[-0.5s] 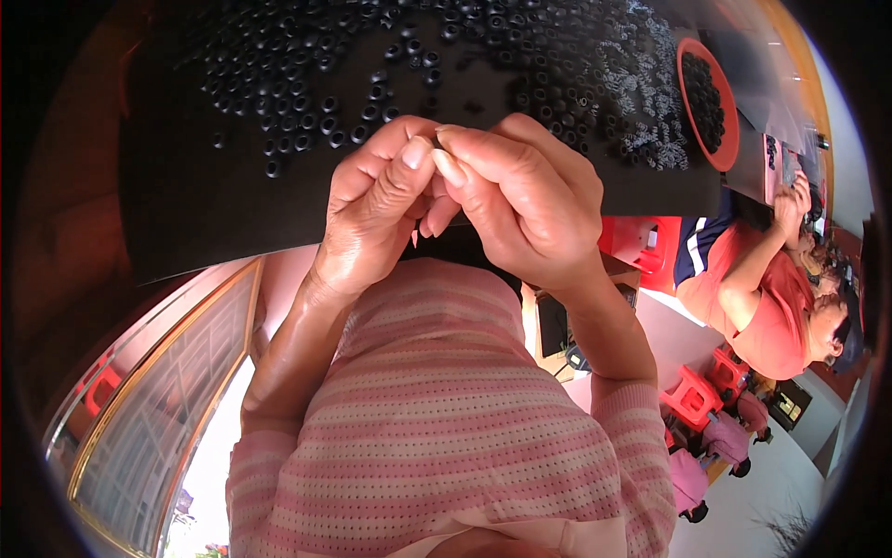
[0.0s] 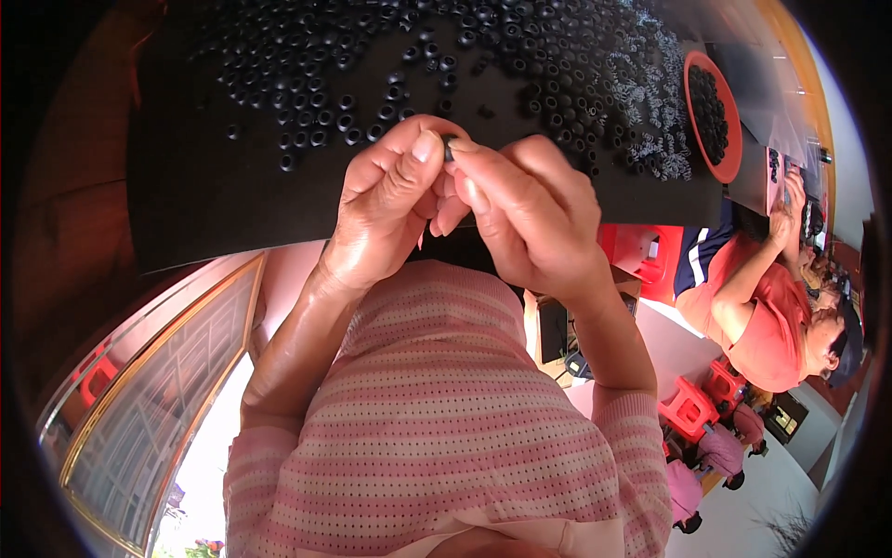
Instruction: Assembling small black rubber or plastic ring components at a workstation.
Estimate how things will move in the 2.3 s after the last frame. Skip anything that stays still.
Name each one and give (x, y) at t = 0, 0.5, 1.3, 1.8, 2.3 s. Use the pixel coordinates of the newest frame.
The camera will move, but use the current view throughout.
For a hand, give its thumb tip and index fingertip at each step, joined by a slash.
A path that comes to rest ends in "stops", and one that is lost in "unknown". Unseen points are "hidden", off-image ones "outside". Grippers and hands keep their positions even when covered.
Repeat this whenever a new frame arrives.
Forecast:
black rubber ring: (449, 148) (466, 167) (467, 164) (470, 170) (476, 176)
small black plastic insert: (485, 112) (485, 112) (504, 128) (502, 155) (499, 174)
left hand: (417, 123)/(468, 143) (444, 144)/(479, 174) (439, 142)/(482, 172) (445, 145)/(482, 175) (452, 150)/(486, 176)
right hand: (472, 180)/(459, 142) (537, 111)/(534, 92) (505, 137)/(500, 122) (516, 165)/(509, 142) (509, 181)/(506, 155)

